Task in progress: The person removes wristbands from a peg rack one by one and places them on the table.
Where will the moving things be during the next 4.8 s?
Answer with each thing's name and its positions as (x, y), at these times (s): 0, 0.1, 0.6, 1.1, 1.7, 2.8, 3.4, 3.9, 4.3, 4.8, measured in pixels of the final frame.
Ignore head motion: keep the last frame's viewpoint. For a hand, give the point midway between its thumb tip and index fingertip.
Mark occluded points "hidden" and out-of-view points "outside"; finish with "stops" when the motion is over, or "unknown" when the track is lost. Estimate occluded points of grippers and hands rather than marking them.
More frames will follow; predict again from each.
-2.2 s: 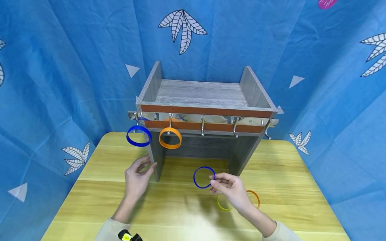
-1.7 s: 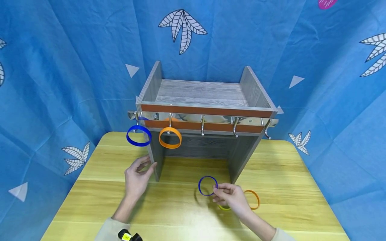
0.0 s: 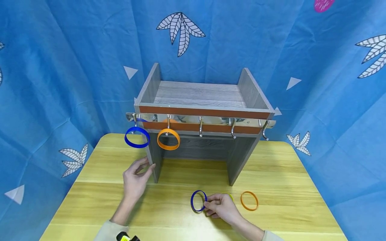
right hand: (205, 202) (205, 202) (206, 203) (207, 205) (210, 201) (206, 173) (196, 155) (182, 147) (177, 145) (178, 146)

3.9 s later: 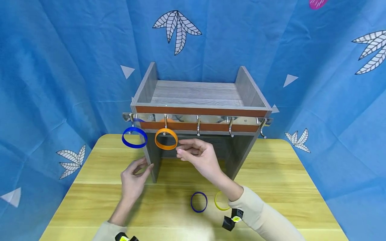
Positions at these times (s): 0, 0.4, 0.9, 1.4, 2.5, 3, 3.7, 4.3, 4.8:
orange wristband: (166, 139) (166, 139) (167, 140) (166, 144) (180, 167) (181, 181) (180, 193) (177, 199) (176, 201)
right hand: (180, 147) (175, 145) (176, 145) (178, 144) (189, 164) (189, 177) (187, 189) (185, 194) (182, 196)

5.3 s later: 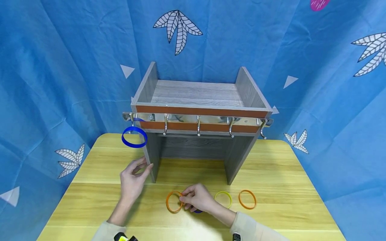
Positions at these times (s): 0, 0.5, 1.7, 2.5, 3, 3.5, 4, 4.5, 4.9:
left hand: (152, 161) (152, 162) (152, 161) (152, 162) (152, 161) (151, 162) (143, 156) (133, 150) (133, 144)
right hand: (182, 197) (182, 197) (203, 180) (240, 165) (251, 158) (245, 158) stops

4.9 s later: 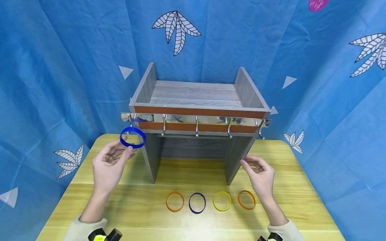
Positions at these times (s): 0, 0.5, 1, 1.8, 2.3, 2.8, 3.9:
blue wristband: (133, 137) (133, 137) (131, 139) (124, 141) (133, 158) (144, 173) (151, 197)
left hand: (132, 145) (132, 144) (126, 145) (117, 147) (125, 163) (137, 176) (146, 196)

